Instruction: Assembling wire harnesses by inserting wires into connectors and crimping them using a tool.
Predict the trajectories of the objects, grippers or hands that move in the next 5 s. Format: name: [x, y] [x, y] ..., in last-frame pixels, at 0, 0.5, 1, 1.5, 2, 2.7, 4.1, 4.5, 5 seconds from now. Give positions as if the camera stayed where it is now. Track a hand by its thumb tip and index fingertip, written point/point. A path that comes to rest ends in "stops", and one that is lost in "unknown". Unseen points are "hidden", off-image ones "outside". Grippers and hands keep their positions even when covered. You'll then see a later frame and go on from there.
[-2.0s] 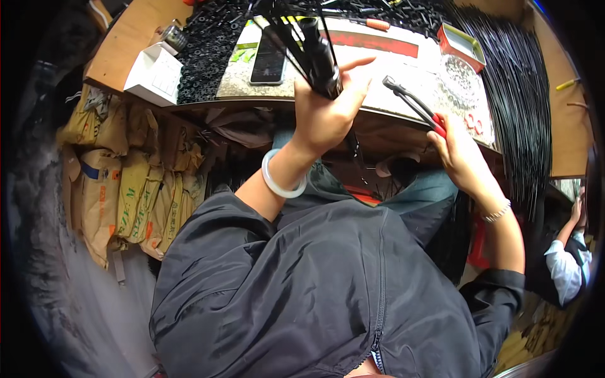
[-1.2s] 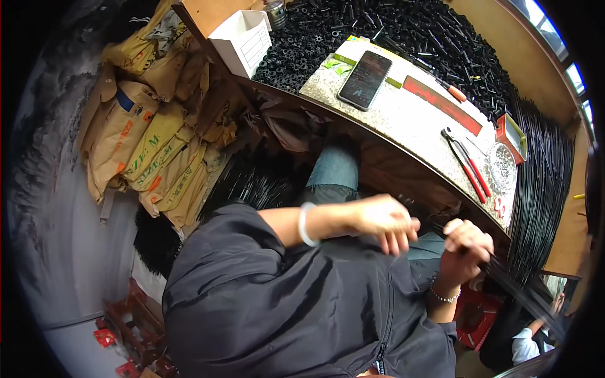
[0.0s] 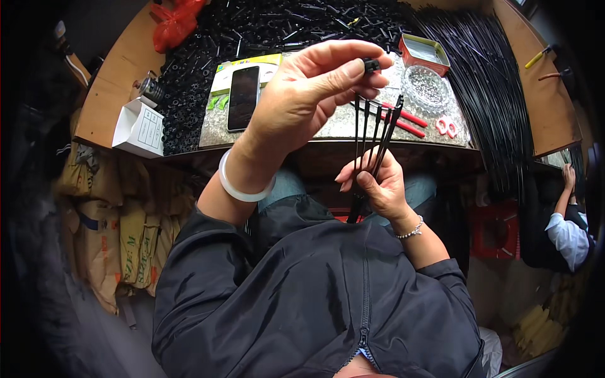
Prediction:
red-handled end-cutting pliers: [392, 115] [392, 115] [392, 115] [392, 115] [392, 115] [392, 115] [392, 115] [392, 115] [370, 109]
bundle of black umbrella ribs: [366, 170] [377, 167] [375, 168] [385, 169] [388, 168] [383, 171] [363, 152] [367, 141] [320, 151]
black plastic cylindrical connector: [371, 66] [398, 86] [394, 100] [403, 111] [406, 116] [392, 112] [361, 124] [364, 122] [319, 131]
left hand: [351, 61]/[376, 45] [379, 80]/[402, 70] [392, 117]/[400, 85] [396, 121]/[407, 94] [393, 128]/[406, 96] [394, 126]/[408, 96] [404, 126]/[413, 132] [390, 108]/[392, 102] [340, 116]/[355, 116]
right hand: [361, 176]/[363, 169] [381, 170]/[368, 170] [376, 169]/[365, 169] [406, 143]/[379, 139] [405, 147]/[378, 145] [397, 150]/[387, 146] [352, 164]/[347, 143] [397, 138]/[407, 131] [384, 127]/[392, 121]

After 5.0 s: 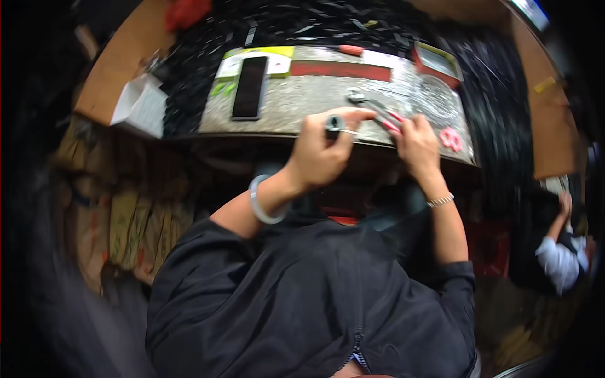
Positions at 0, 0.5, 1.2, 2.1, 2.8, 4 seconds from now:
red-handled end-cutting pliers: [380, 112] [406, 152] [389, 174] [391, 177] [447, 95] [431, 207]
bundle of black umbrella ribs: [333, 146] [323, 135] [335, 155] [344, 162] [364, 143] [368, 171]
black plastic cylindrical connector: [334, 126] [327, 108] [338, 132] [348, 141] [359, 123] [370, 152]
left hand: [359, 114]/[373, 117] [347, 99]/[359, 94] [366, 125]/[377, 116] [372, 133]/[383, 123] [387, 111]/[394, 106] [401, 149]/[407, 151]
right hand: [395, 132]/[404, 127] [423, 182]/[435, 161] [413, 203]/[413, 183] [406, 208]/[397, 176] [452, 106]/[460, 105] [406, 150]/[419, 145]

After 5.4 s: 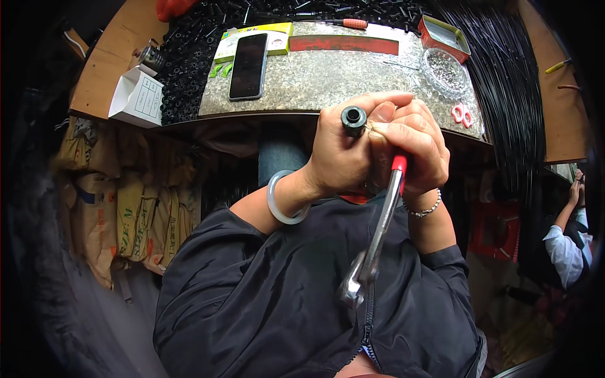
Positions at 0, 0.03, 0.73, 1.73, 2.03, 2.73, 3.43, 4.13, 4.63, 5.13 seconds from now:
red-handled end-cutting pliers: [382, 225] [383, 225] [395, 67] [407, 125] [408, 118] [417, 92] [441, 93] [397, 105] stops
bundle of black umbrella ribs: [353, 140] [352, 140] [335, 123] [316, 118] [325, 121] [350, 138] hidden hidden hidden hidden
black plastic cylindrical connector: [354, 119] [353, 119] [327, 93] [318, 88] [319, 83] [382, 50] hidden hidden hidden hidden
left hand: [398, 120]/[403, 99] [399, 120]/[403, 98] [361, 86]/[373, 79] [345, 73]/[362, 71] [350, 71]/[367, 72] [348, 180]/[341, 166] [196, 252]/[183, 247] [221, 240]/[220, 240] [325, 157]/[320, 160] [338, 148]/[332, 152]
right hand: [363, 139]/[381, 125] [364, 140]/[382, 126] [353, 95]/[353, 78] [401, 160]/[406, 163] [411, 151]/[413, 144] [405, 124]/[412, 102] [385, 143]/[394, 128] [378, 133]/[387, 123] [528, 84]/[535, 87] [541, 85]/[541, 87]

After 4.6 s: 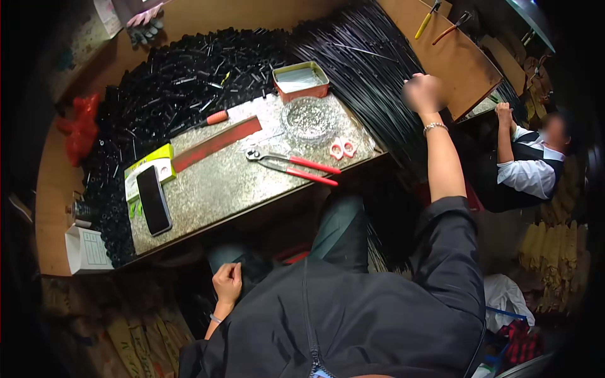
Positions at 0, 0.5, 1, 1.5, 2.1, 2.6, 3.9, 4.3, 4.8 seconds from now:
bundle of black umbrella ribs: hidden hidden [420, 38] [427, 10] [179, 90] [138, 172] [229, 175] [210, 193] [226, 222]
left hand: [240, 269]/[238, 272] [246, 257]/[243, 261] [244, 262]/[241, 265] [257, 259]/[255, 257] [273, 163]/[135, 91] [151, 161]/[106, 133] [229, 222]/[234, 213] [201, 198]/[203, 149] [233, 232]/[250, 221]
right hand: [406, 83]/[415, 79] [423, 70]/[424, 71] [445, 56]/[448, 60] [457, 49]/[468, 54] [267, 215]/[261, 177] [245, 248]/[222, 216] [272, 282]/[277, 289] [253, 234]/[252, 235] [263, 206]/[262, 199]

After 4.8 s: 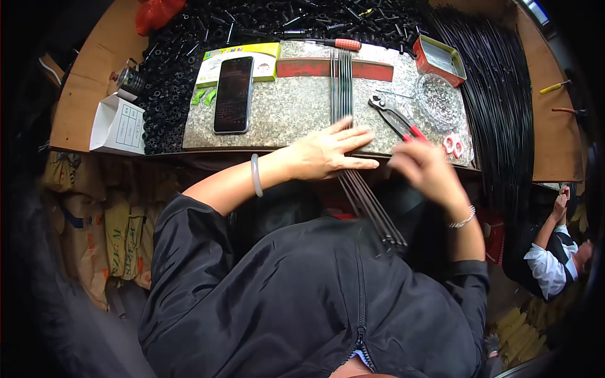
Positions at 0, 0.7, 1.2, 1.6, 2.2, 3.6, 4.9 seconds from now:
bundle of black umbrella ribs: [344, 151] [346, 139] [344, 139] [345, 138] [345, 137] [343, 136] hidden
thin silver wire: hidden hidden hidden [361, 55] [347, 54] [336, 53] [359, 50]
left hand: [343, 166]/[380, 165] [347, 148]/[385, 156] [344, 144]/[383, 152] [349, 144]/[384, 151] [349, 144]/[382, 149] [347, 149]/[380, 147] unknown
right hand: [401, 157]/[401, 149] [434, 57]/[438, 57] [437, 54]/[441, 55] [371, 51]/[373, 50] [359, 53]/[360, 52] [355, 53]/[352, 49] [372, 47]/[374, 47]

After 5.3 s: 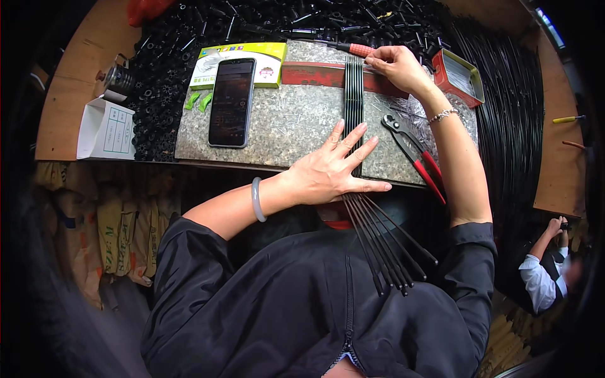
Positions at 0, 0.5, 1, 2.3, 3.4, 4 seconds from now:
bundle of black umbrella ribs: [354, 170] [354, 169] hidden [387, 216] [410, 233] [408, 245]
thin silver wire: hidden hidden hidden hidden [497, 89] [463, 286]
right hand: [367, 60]/[369, 61] [365, 63]/[367, 64] [362, 61]/[359, 61] [471, 84]/[473, 80] [505, 91]/[504, 88] [478, 281]/[486, 295]

